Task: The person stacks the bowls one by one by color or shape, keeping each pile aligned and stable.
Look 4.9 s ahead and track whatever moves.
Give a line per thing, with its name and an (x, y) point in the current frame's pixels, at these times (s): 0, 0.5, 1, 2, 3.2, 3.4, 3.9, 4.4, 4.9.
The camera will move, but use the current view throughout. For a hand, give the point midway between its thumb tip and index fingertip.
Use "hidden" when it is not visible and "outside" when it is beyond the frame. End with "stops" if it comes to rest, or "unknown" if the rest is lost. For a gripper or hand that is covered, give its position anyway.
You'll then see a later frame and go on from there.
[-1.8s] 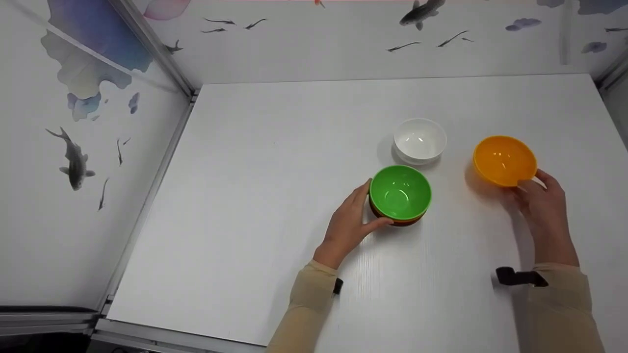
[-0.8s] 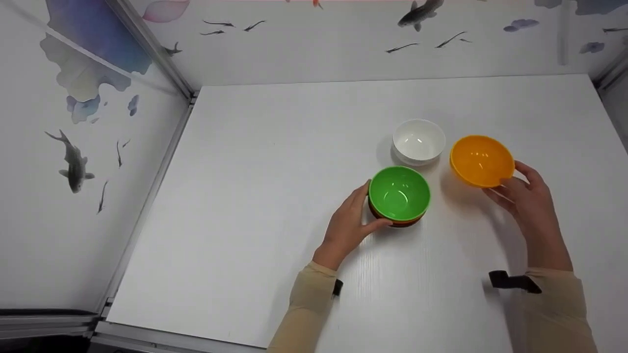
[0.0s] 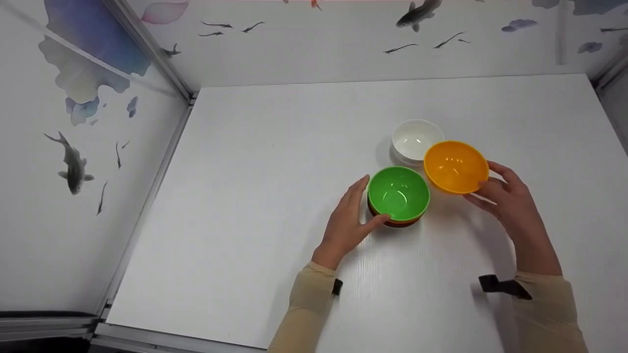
orange bowl: (456, 167) (452, 164) (446, 162) (430, 167) (409, 178) (408, 180) (403, 184) (401, 188) (400, 191)
right hand: (482, 171) (478, 167) (471, 164) (455, 167) (434, 181) (428, 187) (423, 192) (421, 196) (421, 200)

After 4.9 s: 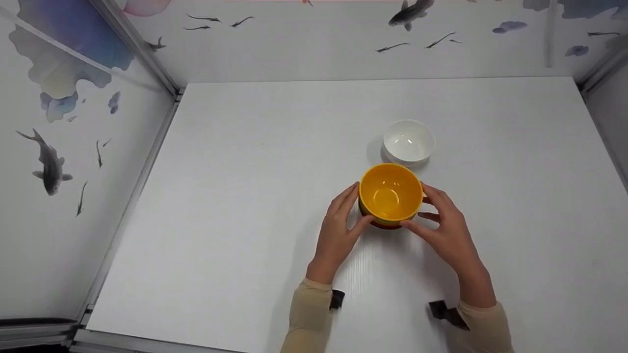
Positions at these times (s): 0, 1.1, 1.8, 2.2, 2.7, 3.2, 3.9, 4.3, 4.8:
right hand: (411, 202) (411, 204) (411, 204) (412, 205) (413, 205) (413, 204) (420, 205) (429, 199) (430, 182)

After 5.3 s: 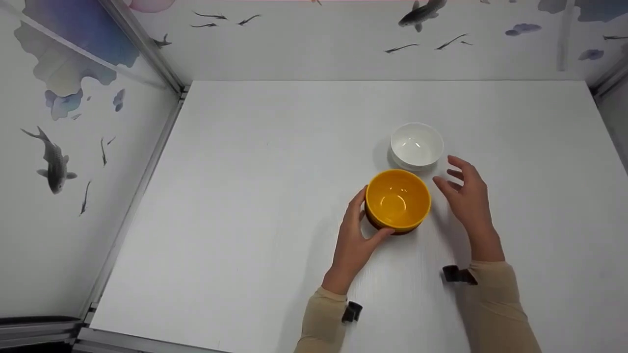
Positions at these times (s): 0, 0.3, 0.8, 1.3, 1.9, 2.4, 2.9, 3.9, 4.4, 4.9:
white bowl: (417, 146) (417, 146) (417, 146) (418, 146) (417, 146) (418, 146) (419, 147) (431, 144) stops
left hand: (385, 207) (385, 207) (385, 207) (385, 207) (385, 206) (385, 207) (385, 206) (384, 207) (381, 199) (391, 178)
right hand: (444, 167) (442, 160) (437, 155) (436, 156) (437, 156) (439, 156) (440, 158) (453, 155) stops

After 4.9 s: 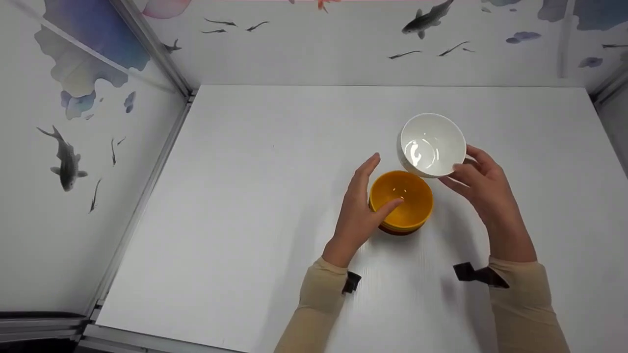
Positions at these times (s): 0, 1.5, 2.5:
white bowl: (433, 145) (407, 186) hidden
left hand: (395, 179) (388, 194) unknown
right hand: (455, 155) (429, 200) unknown

